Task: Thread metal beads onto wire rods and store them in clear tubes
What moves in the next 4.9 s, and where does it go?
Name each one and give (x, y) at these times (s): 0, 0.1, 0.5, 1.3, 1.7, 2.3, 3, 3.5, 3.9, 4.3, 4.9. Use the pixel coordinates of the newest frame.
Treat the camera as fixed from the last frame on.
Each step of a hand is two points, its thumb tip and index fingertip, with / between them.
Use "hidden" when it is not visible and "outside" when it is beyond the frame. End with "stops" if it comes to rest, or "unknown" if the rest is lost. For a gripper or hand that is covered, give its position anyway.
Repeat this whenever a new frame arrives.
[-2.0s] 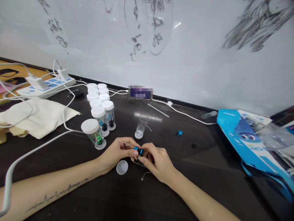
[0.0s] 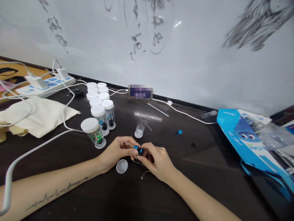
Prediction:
right hand: (139, 157)/(140, 151) (139, 157)/(141, 153) (139, 156)/(140, 153) (139, 156)/(142, 157) (140, 156)/(143, 159) (141, 154)/(145, 159) (141, 156)/(143, 159) (141, 154)/(143, 157) (142, 153)/(143, 158) (141, 155)/(142, 155) (141, 154)/(143, 157)

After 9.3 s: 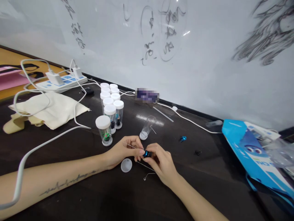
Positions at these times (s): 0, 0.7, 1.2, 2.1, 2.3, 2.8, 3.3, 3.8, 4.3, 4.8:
blue and black metal bead assembly on wire rod: (146, 154) (145, 153) (144, 153) (145, 152) (148, 150) (154, 138) (163, 123) (163, 129) (149, 129) (146, 127)
left hand: (146, 153)/(142, 151) (146, 155)/(143, 153) (146, 158)/(144, 153) (147, 159)/(147, 151) (140, 140)/(139, 135) (147, 140)/(149, 133) (146, 136)/(145, 129) (144, 136)/(146, 129) (141, 132)/(143, 126) (141, 130)/(143, 124)
right hand: (145, 157)/(146, 154) (146, 156)/(146, 161) (142, 159)/(149, 165) (159, 147)/(156, 148) (162, 144)/(158, 147) (174, 134)/(170, 134) (182, 123)/(175, 122) (180, 125)/(173, 123) (173, 131)/(160, 129) (167, 129)/(156, 119)

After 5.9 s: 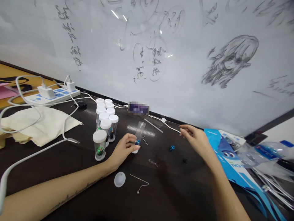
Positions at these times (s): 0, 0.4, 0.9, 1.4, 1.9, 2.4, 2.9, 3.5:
blue and black metal bead assembly on wire rod: (138, 142) (138, 145) (139, 146) (141, 147) stops
clear plastic tube: (139, 136) (138, 142) (142, 140) (143, 142) (142, 142) (144, 143) stops
small white tube cap: (164, 120) (164, 120) (164, 119) (165, 116) (154, 136) stops
left hand: (139, 146)/(137, 139) (140, 150)/(137, 144) (142, 151)/(136, 146) (142, 154)/(138, 147) (142, 152)/(143, 139) (143, 153)/(145, 139) stops
right hand: (181, 129)/(178, 127) (169, 126)/(169, 125) (164, 119)/(167, 118) (163, 116)/(165, 114) (154, 140)/(155, 136) (151, 140)/(149, 133) (151, 141)/(145, 132) (151, 142)/(144, 132)

